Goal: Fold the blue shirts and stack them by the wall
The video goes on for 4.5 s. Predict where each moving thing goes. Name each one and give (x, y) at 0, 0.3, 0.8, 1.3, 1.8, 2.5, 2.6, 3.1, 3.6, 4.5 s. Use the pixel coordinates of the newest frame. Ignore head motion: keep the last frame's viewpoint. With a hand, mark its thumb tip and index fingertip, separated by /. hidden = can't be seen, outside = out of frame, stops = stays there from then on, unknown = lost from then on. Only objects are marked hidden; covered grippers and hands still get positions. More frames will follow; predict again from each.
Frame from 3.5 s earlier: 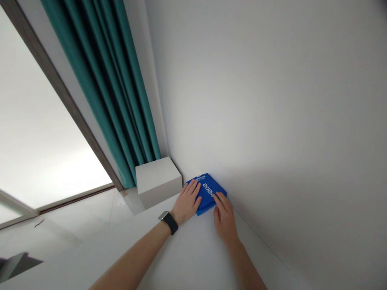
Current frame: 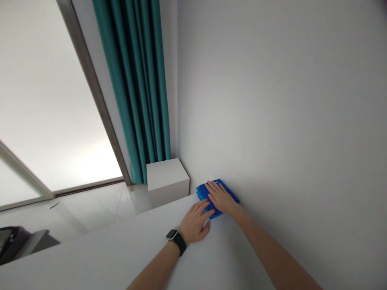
left hand: (206, 225)/(216, 212) (206, 225)/(216, 213) (205, 223)/(211, 209) (204, 221)/(210, 210) (204, 223)/(208, 219) (190, 234)/(192, 235) (185, 237)/(186, 239) (114, 269)/(119, 270) outside outside
right hand: (209, 194)/(205, 185) (207, 197)/(205, 185) (210, 196)/(207, 185) (230, 225)/(229, 208) (226, 231)/(218, 216) (200, 235)/(195, 237) (194, 236)/(189, 238) (155, 249)/(150, 253) outside outside

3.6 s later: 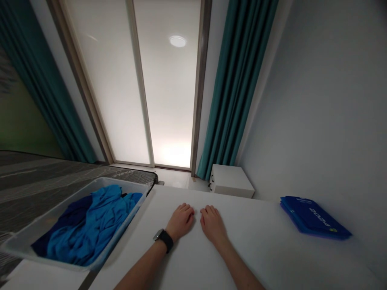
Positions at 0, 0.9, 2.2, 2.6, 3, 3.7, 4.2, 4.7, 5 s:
light blue T-shirt with green logo: (97, 223) (97, 223) (97, 223) (98, 222) (97, 226) (101, 231) (122, 260) (168, 251) (173, 248)
left hand: (190, 216)/(194, 218) (179, 214)/(183, 217) (79, 237)/(84, 237) (79, 237)/(84, 238) (80, 236)/(85, 232) (95, 236)/(106, 227) (112, 267)/(116, 230) (169, 257)/(172, 229) (173, 251)/(179, 227)
right hand: (204, 216)/(201, 215) (202, 214)/(199, 212) (103, 234)/(91, 221) (100, 228)/(97, 233) (120, 217)/(112, 223) (128, 229)/(119, 216) (142, 236)/(131, 230) (182, 233)/(178, 215) (189, 240)/(184, 228)

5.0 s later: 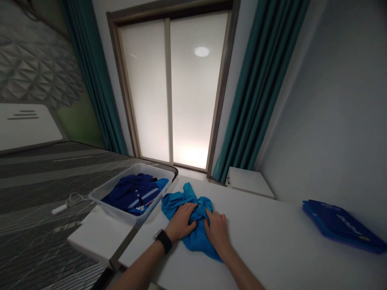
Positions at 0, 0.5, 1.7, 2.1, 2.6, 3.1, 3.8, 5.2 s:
light blue T-shirt with green logo: (195, 219) (197, 217) (211, 211) (217, 214) (215, 219) (216, 219) (209, 219) (212, 211)
left hand: (195, 222)/(199, 206) (195, 214)/(198, 202) (181, 201)/(184, 199) (187, 208)/(189, 202) (187, 209)/(190, 198) (182, 204)/(183, 202) (186, 208)/(188, 208) (190, 191)/(191, 191)
right hand: (207, 218)/(203, 209) (215, 215)/(213, 202) (240, 225)/(229, 222) (239, 224)/(233, 226) (247, 217)/(251, 210) (253, 218)/(247, 212) (235, 221)/(237, 209) (248, 202)/(247, 197)

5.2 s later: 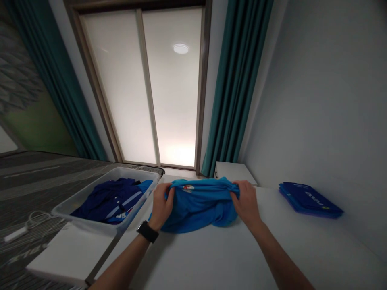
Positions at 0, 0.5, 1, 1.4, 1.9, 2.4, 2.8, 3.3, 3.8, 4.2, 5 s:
light blue T-shirt with green logo: (198, 205) (202, 212) (204, 220) (211, 221) (206, 218) (212, 214) (217, 207) (228, 220) (225, 218) (207, 207) (209, 188)
left hand: (174, 189)/(175, 189) (187, 201)/(193, 197) (212, 211)/(222, 213) (209, 205)/(215, 206) (202, 197)/(205, 200) (191, 221)/(194, 208) (203, 203)/(210, 191) (211, 211)/(210, 198) (198, 221)/(203, 219) (186, 182)/(190, 188) (189, 190)/(189, 193)
right hand: (232, 191)/(230, 187) (233, 226)/(225, 223) (243, 235)/(232, 234) (226, 229)/(221, 228) (214, 205)/(209, 207) (227, 192)/(225, 193) (218, 211)/(213, 214) (220, 205)/(213, 202) (230, 190)/(226, 189) (233, 192)/(230, 191) (232, 199)/(225, 196)

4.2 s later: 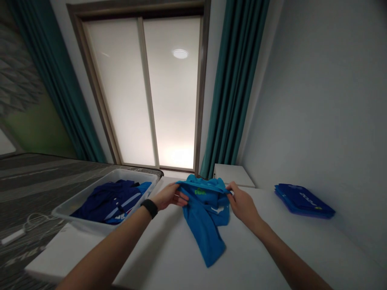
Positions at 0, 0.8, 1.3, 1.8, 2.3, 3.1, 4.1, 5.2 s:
light blue T-shirt with green logo: (204, 208) (206, 190) (207, 185) (209, 171) (202, 171) (208, 179) (205, 193) (207, 206)
left hand: (184, 184)/(188, 189) (187, 191)/(187, 194) (192, 185)/(193, 181) (190, 169)/(190, 163) (182, 182)/(184, 184) (187, 174)/(189, 178) (178, 199)/(182, 190) (184, 225)/(188, 226)
right hand: (229, 193)/(226, 192) (229, 200)/(222, 197) (225, 189)/(222, 191) (229, 170)/(227, 163) (214, 162)/(209, 157) (228, 176)/(224, 175) (233, 209)/(227, 201) (240, 236)/(233, 235)

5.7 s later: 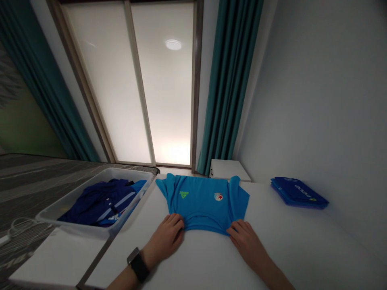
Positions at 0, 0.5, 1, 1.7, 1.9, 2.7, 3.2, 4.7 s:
light blue T-shirt with green logo: (203, 203) (206, 210) (204, 211) (207, 218) (207, 217) (211, 227) (209, 218) (206, 215)
left hand: (181, 231)/(184, 234) (180, 246)/(187, 246) (180, 245)/(184, 249) (186, 224)/(194, 214) (189, 215)/(192, 202) (191, 227)/(192, 211) (195, 193)/(196, 184) (181, 175)/(180, 177)
right hand: (233, 232)/(228, 236) (233, 253)/(228, 259) (212, 219)/(210, 208) (214, 229)/(211, 214) (215, 230)/(212, 214) (222, 236)/(219, 220) (218, 195)/(217, 187) (217, 192)/(217, 186)

